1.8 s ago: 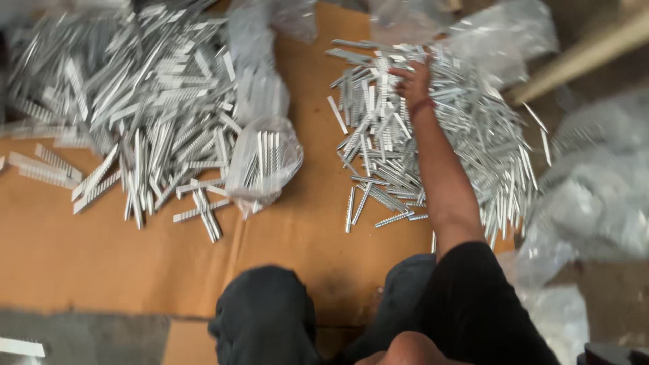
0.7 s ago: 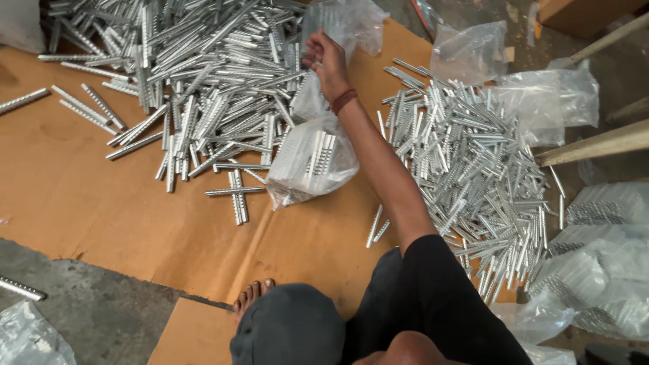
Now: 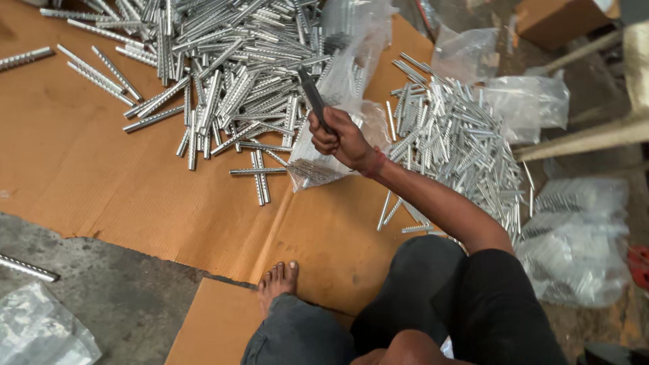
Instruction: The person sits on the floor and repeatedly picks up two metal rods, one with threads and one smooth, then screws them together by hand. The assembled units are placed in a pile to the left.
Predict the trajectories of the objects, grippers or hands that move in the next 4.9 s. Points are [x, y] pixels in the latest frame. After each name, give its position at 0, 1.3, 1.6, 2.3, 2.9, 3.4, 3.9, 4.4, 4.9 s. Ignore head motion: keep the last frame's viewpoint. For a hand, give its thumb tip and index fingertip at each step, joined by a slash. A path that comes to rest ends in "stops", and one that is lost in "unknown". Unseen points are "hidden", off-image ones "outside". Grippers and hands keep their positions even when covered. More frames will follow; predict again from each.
short dark steel rod tool: [315, 100] hidden hidden hidden [361, 264] [359, 267] stops
bunch of perforated silver rods: hidden hidden hidden hidden hidden [233, 109] [239, 150] [225, 178] [213, 173]
left hand: [298, 275]/[292, 272] outside outside outside [260, 178]/[254, 156] [232, 148]/[194, 101] [238, 170]/[225, 114] [214, 225]/[215, 169] [286, 192]/[288, 172]
right hand: [329, 108]/[318, 125] [452, 275]/[455, 289] [463, 277]/[464, 288] unknown

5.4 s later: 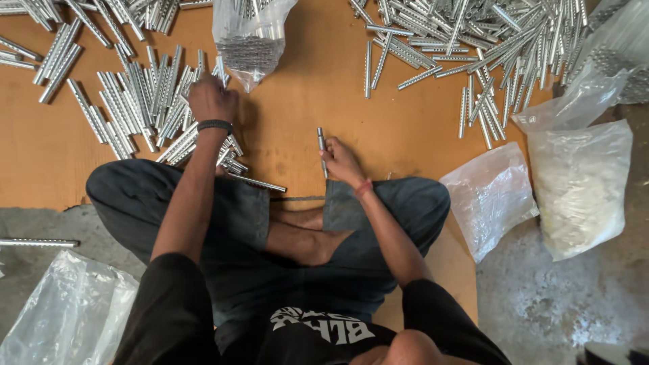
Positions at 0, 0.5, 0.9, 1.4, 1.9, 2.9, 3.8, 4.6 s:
short dark steel rod tool: [323, 152] [297, 162] [325, 148] [324, 172] [350, 147] [314, 162] [314, 160] [309, 164]
perforated silver rod: [218, 81] [265, 112] [284, 121] [283, 126] [272, 127] [282, 125] hidden hidden
left hand: [226, 92]/[217, 85] [261, 96]/[274, 97] [309, 138]/[306, 127] [294, 147]/[295, 141] [292, 141]/[289, 139] [287, 144]/[291, 131] unknown
right hand: [321, 152]/[325, 150] [298, 164]/[296, 164] [322, 153]/[322, 147] [318, 165]/[312, 170] [346, 148]/[341, 145] [313, 167]/[313, 156] [315, 165]/[312, 165] [306, 169]/[305, 162]

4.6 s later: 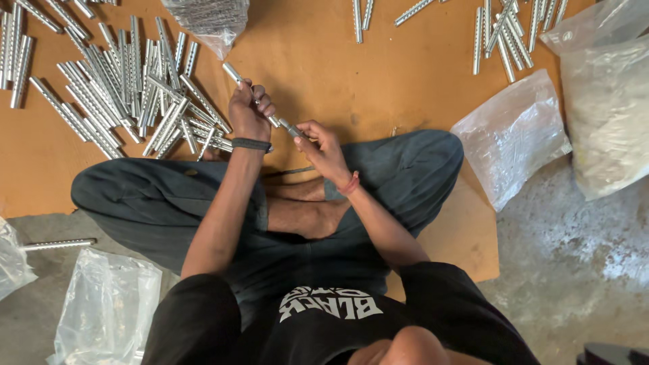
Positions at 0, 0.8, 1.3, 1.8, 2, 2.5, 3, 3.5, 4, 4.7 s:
short dark steel rod tool: [297, 134] [302, 134] [305, 128] [296, 130] [299, 129] [295, 146] [301, 133] [301, 133] [308, 124] [315, 132]
perforated silver rod: [251, 95] [321, 18] hidden hidden hidden hidden hidden hidden hidden hidden
perforated silver rod: hidden hidden hidden hidden hidden hidden hidden [240, 102] [273, 108] [270, 100]
left hand: [239, 82]/[246, 84] outside [214, 116]/[216, 111] [259, 109]/[268, 103] [261, 103]/[263, 100] [252, 112]/[261, 104] [279, 43]/[265, 30] [242, 113]/[229, 103] [296, 106]/[277, 114] [294, 114]/[288, 110]
right hand: [296, 139]/[295, 132] [306, 132]/[295, 137] [309, 125]/[297, 131] [298, 130]/[290, 135] [298, 129]/[293, 131] [297, 138]/[287, 152] [306, 129]/[298, 140] [303, 128]/[296, 140] [308, 130]/[304, 131] [308, 132]/[312, 132]

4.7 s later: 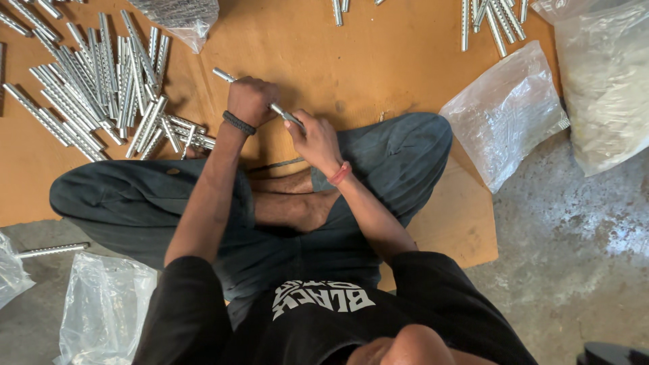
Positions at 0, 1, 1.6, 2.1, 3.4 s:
short dark steel rod tool: [295, 122] [282, 120] [283, 120] [275, 116] [293, 113]
perforated silver rod: hidden hidden [183, 122] [239, 111] hidden
left hand: [275, 105]/[267, 101] [229, 15]/[219, 9] [196, 127]/[186, 120] [260, 123]/[246, 117] [192, 54]/[184, 35]
right hand: [288, 123]/[292, 122] [285, 120]/[286, 134] [284, 121]/[286, 135] [279, 121]/[277, 132] [295, 107]/[290, 121]

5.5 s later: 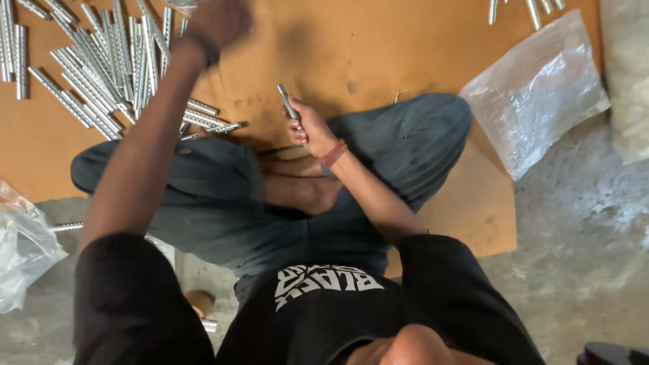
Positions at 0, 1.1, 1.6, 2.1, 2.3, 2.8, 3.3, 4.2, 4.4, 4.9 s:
short dark steel rod tool: [289, 105] [289, 98] [285, 121] [293, 105] [285, 110] [280, 103] [287, 111] [291, 106] [287, 111] [296, 108]
perforated silver rod: hidden [230, 82] [219, 63] hidden hidden hidden hidden hidden hidden hidden
perforated silver rod: hidden [190, 101] [190, 101] [190, 101] [200, 96] [227, 83] [225, 82] hidden hidden hidden
right hand: [292, 98]/[287, 114] [284, 101]/[292, 106] [288, 110]/[287, 130] [294, 99]/[296, 117] [285, 100]/[288, 119] [280, 101]/[285, 119] [275, 112]/[285, 115] [295, 94]/[293, 113] [288, 100]/[288, 119] [295, 101]/[294, 117]

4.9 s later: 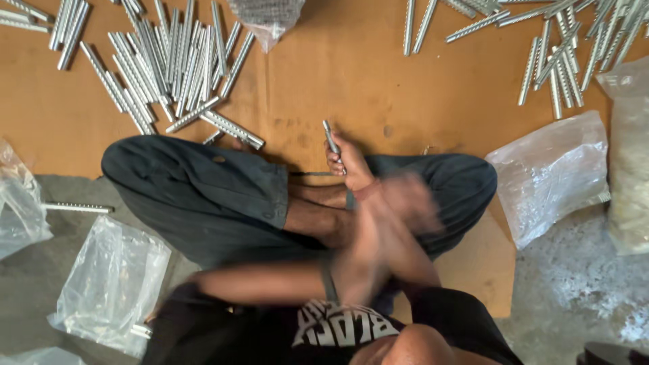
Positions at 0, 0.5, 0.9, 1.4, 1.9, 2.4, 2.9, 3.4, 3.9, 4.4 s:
short dark steel rod tool: [332, 140] [330, 137] [306, 137] [315, 141] [309, 155] [322, 143] [324, 143] [315, 146] [316, 153] [325, 139]
perforated silver rod: [194, 115] [191, 99] [206, 65] [269, 96] [270, 89] hidden hidden hidden hidden hidden
perforated silver rod: [233, 129] [233, 129] [233, 129] [233, 129] [233, 129] [233, 129] [247, 122] [281, 104] [302, 86] hidden
left hand: [377, 254]/[410, 209] [210, 106]/[200, 99] [180, 60]/[189, 61] [248, 79]/[257, 78] [254, 73]/[268, 76] [257, 24]/[257, 18] [241, 127]/[260, 111] [255, 83]/[267, 89] [285, 59]/[295, 72] unknown
right hand: [333, 133]/[328, 148] [331, 128]/[327, 145] [310, 137]/[310, 153] [311, 141]/[312, 153] [316, 145]/[312, 162] [325, 135]/[323, 153] [326, 134]/[321, 153] [312, 146]/[319, 158] [321, 143]/[318, 162] [330, 131]/[321, 148]

